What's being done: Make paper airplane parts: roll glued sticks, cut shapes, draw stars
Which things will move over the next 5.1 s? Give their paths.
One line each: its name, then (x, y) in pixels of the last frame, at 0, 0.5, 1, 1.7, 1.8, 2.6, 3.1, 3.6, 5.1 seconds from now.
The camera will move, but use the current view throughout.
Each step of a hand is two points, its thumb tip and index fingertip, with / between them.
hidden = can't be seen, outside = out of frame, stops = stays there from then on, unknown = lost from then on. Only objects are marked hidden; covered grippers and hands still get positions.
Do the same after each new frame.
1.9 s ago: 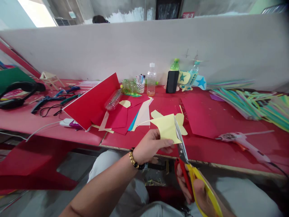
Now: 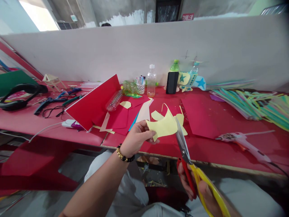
scissors with red and yellow handles: (190, 165) (189, 164) (188, 158) (176, 150) stops
yellow paper propeller cutout: (163, 126) (160, 125) (143, 118) (163, 128) (168, 132) (174, 135) (172, 135) (170, 135) (169, 132)
left hand: (157, 132)/(155, 129) (154, 130)/(152, 126) (136, 116)/(131, 117) (154, 127)/(149, 127) (159, 130)/(153, 131) (166, 138)/(161, 140) (165, 137)/(158, 139) (164, 137)/(159, 139) (163, 132)/(157, 137)
right hand: (206, 184)/(182, 174) (202, 184)/(184, 180) (189, 170)/(191, 160) (174, 139)/(173, 125) (175, 140)/(172, 133) (179, 140)/(179, 140) (176, 141)/(182, 146) (175, 138)/(181, 144) (174, 133)/(182, 137)

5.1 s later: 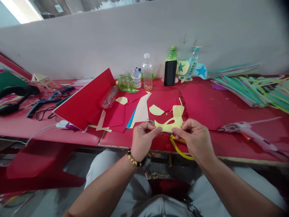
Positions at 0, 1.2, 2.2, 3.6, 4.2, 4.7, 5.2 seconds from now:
scissors with red and yellow handles: (176, 142) (176, 142) (176, 142) (176, 142) (176, 142) (174, 135) (200, 160)
yellow paper propeller cutout: (168, 127) (168, 129) (167, 129) (164, 126) (150, 120) (145, 118) (138, 117)
left hand: (162, 128)/(156, 133) (161, 130)/(156, 131) (160, 127)/(154, 122) (168, 130)/(167, 130) (154, 120)/(150, 125) (152, 121)/(150, 120) (146, 117)/(147, 119)
right hand: (173, 128)/(183, 131) (171, 130)/(174, 127) (170, 132)/(171, 128) (168, 132)/(169, 125) (181, 138)/(181, 130) (190, 142)/(181, 133) (205, 182)/(193, 163)

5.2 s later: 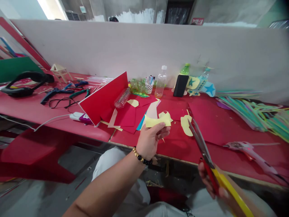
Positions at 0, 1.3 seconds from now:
scissors with red and yellow handles: (212, 169) (193, 169)
yellow paper propeller cutout: (157, 122) (166, 129)
left hand: (166, 123)/(165, 124) (175, 132)/(172, 129)
right hand: (214, 191)/(200, 173) (200, 185)/(186, 179)

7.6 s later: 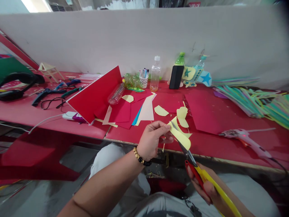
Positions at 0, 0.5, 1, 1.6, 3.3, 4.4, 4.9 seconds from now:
scissors with red and yellow handles: hidden (193, 166) (193, 166) (193, 166) (194, 158) (175, 137) (175, 137)
yellow paper propeller cutout: (180, 135) (183, 130) (184, 132) (186, 140) (175, 138) (169, 121) (173, 122)
left hand: (171, 125)/(168, 131) (173, 127)/(169, 132) (172, 127)/(169, 132) (176, 132)/(172, 136) (170, 127)/(167, 130) (163, 117)/(160, 119) (166, 118)/(164, 120)

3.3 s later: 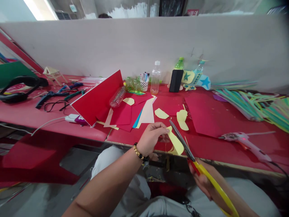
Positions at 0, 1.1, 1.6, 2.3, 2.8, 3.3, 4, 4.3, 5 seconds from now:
scissors with red and yellow handles: (193, 161) (175, 140) stops
yellow paper propeller cutout: (175, 141) (169, 124) (173, 124) (176, 132) (178, 134) (182, 137) (182, 135) (184, 141) (174, 130)
left hand: (170, 130)/(167, 133) (163, 120)/(160, 122) (166, 121)/(164, 123) (170, 126)/(167, 128) (173, 128)/(168, 131) (174, 130)/(169, 133) (188, 149)/(180, 127) (192, 161)/(188, 131) (170, 126)/(168, 125)
right hand: (196, 170)/(194, 171) (179, 127)/(175, 134) (179, 130)/(176, 132) (181, 135)/(179, 134) (181, 135)/(185, 141) (189, 140)/(189, 144) (188, 140)/(192, 143) (187, 144)/(193, 148) (189, 132)/(192, 141)

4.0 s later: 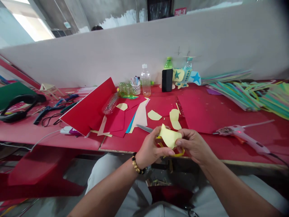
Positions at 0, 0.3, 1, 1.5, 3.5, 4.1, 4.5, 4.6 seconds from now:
yellow paper propeller cutout: (170, 137) (171, 142) (163, 132) (162, 130) (144, 54) (177, 130) (171, 134) (170, 133)
left hand: (175, 151)/(168, 128) (179, 163)/(176, 131) (157, 128)/(158, 127) (161, 131)/(159, 128) (142, 58)/(144, 60) (178, 129)/(177, 129) (168, 132)/(168, 132) (169, 135)/(169, 130)
right hand: (175, 141)/(181, 144) (173, 146)/(181, 149) (177, 132)/(181, 141) (177, 131)/(180, 140) (185, 131)/(183, 136) (181, 130)/(179, 127) (174, 133)/(172, 128) (174, 131)/(173, 129)

